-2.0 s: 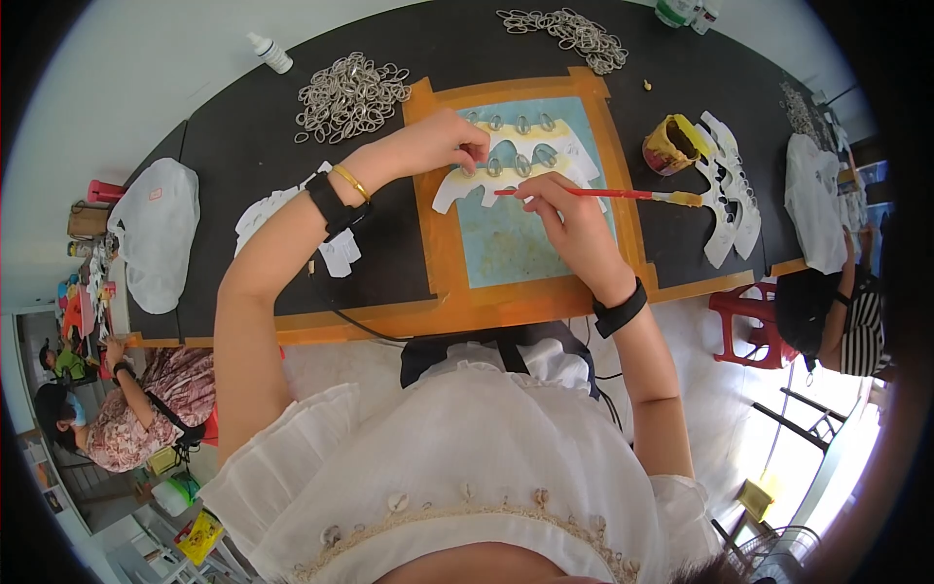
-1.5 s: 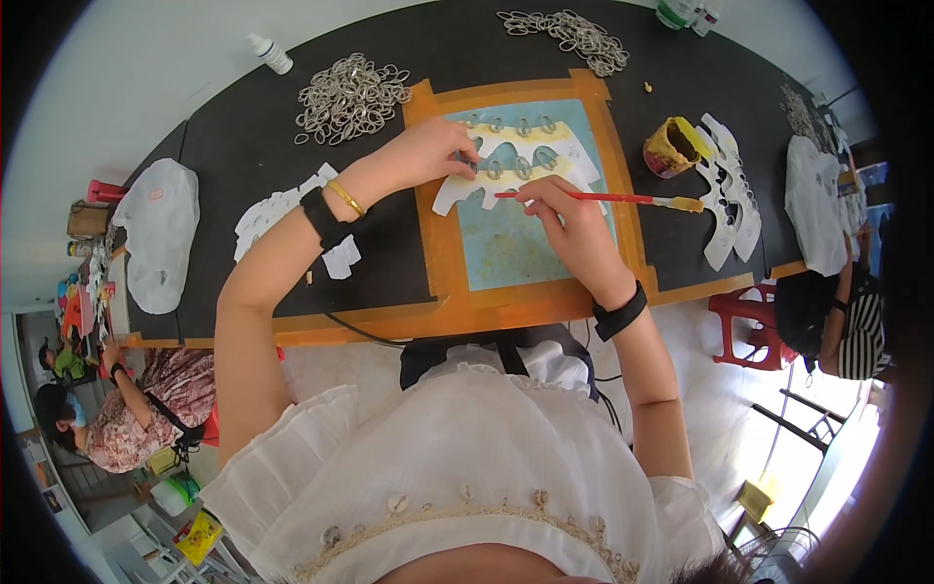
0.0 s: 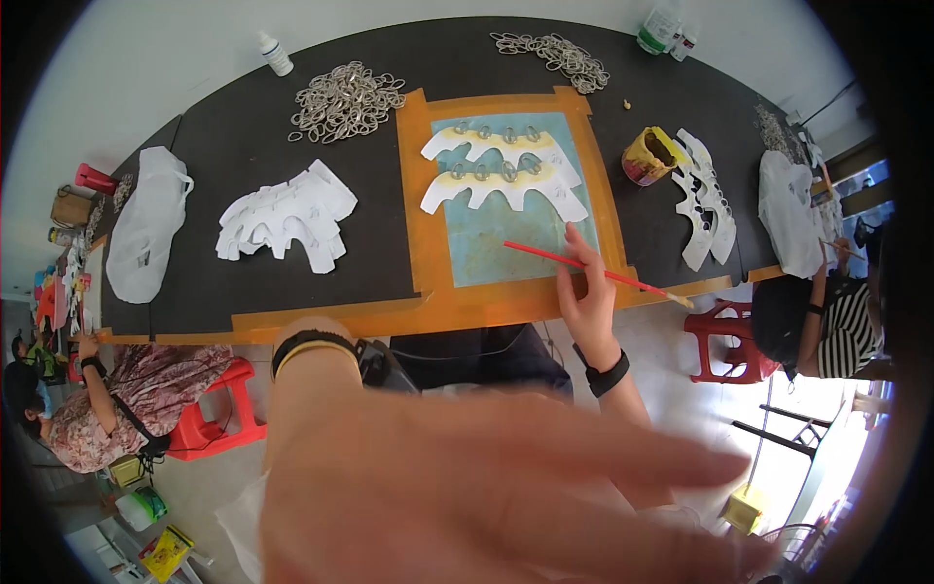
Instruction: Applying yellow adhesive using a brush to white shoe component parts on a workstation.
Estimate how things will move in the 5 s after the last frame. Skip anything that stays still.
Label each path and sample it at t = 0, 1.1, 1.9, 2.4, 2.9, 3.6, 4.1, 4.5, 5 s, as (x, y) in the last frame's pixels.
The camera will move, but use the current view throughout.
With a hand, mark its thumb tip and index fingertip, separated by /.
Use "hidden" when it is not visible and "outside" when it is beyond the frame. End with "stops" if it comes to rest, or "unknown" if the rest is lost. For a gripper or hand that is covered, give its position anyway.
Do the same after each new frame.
red-handled glue brush: (598, 272) (619, 283) (579, 269) (618, 291) (613, 287) (741, 266) (716, 182) (735, 210) (712, 229)
left hand: outside/(618, 446) (360, 559)/(485, 490) (322, 567)/(448, 501) (213, 548)/(302, 529) (535, 486)/(538, 445) (471, 261)/(482, 226) (481, 275)/(499, 227) (479, 278)/(499, 233) (466, 288)/(501, 239)
right hand: (561, 267)/(568, 233) (601, 274)/(603, 261) (596, 277)/(593, 268) (595, 278)/(593, 268) (597, 276)/(594, 266) (776, 277)/(753, 275) (709, 162)/(702, 179) (747, 199)/(727, 206) (739, 243)/(727, 240)

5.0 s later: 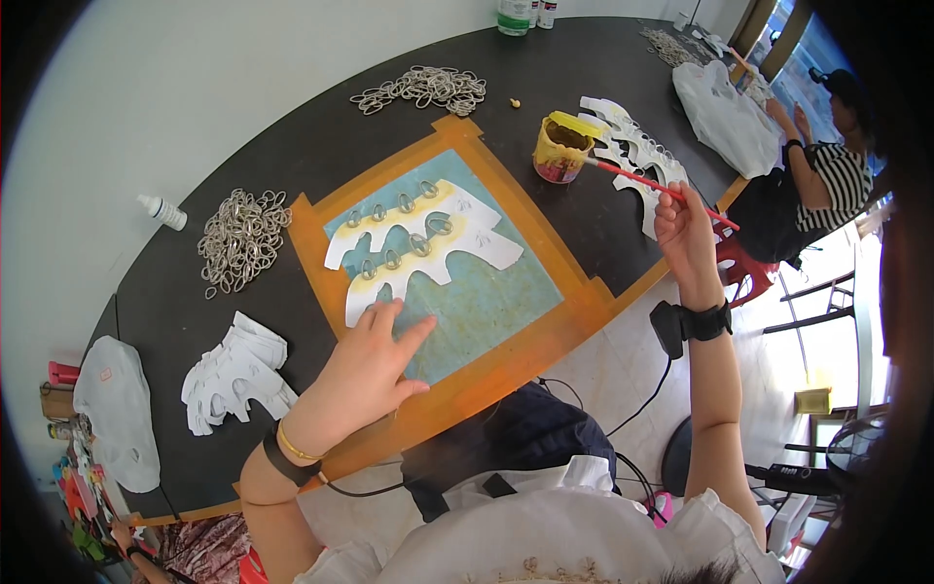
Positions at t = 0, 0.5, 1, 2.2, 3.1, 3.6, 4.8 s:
red-handled glue brush: (649, 184) (703, 155) hidden (508, 298) (491, 307) (515, 305) (591, 289)
right hand: (684, 182)/(670, 187) (745, 185)/(718, 178) (821, 191)/(802, 120) (541, 306)/(529, 300) (518, 318)/(505, 311) (543, 319)/(532, 313) (633, 323)/(624, 313)

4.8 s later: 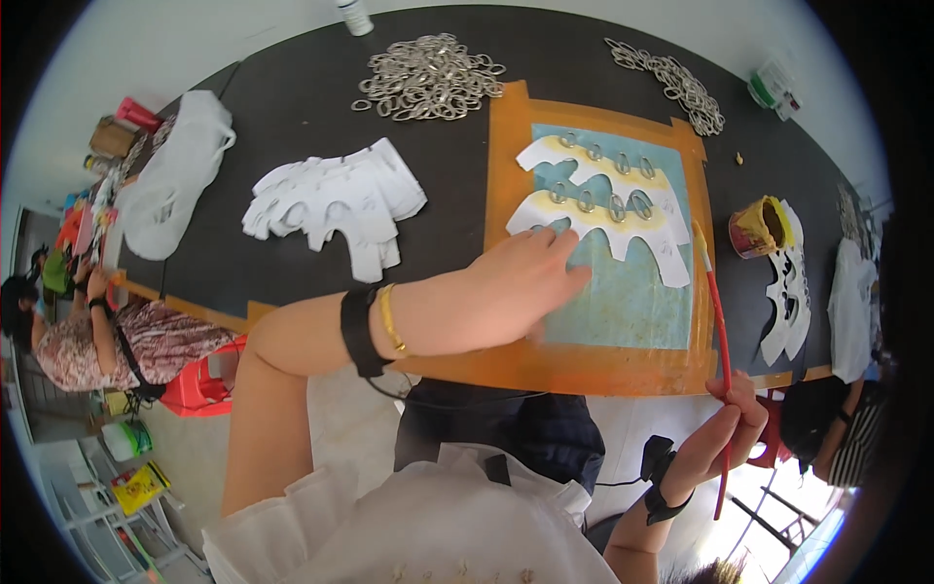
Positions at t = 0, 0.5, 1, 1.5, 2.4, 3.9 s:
red-handled glue brush: (724, 358) (721, 433) (752, 442) (764, 434) (826, 386) (840, 323)
white shoe upper piece: (347, 187) (350, 194) (366, 188) (625, 283) (666, 293) (666, 293)
left hand: (527, 323)/(562, 283) (354, 194)/(362, 160) (396, 156)/(383, 135) (623, 285)/(633, 254) (738, 249)/(758, 193) (740, 250)/(761, 201)
right hand: (732, 409)/(731, 396) (724, 463)/(723, 454) (753, 471)/(753, 458) (759, 461)/(761, 456) (830, 398)/(822, 390) (842, 309)/(830, 309)

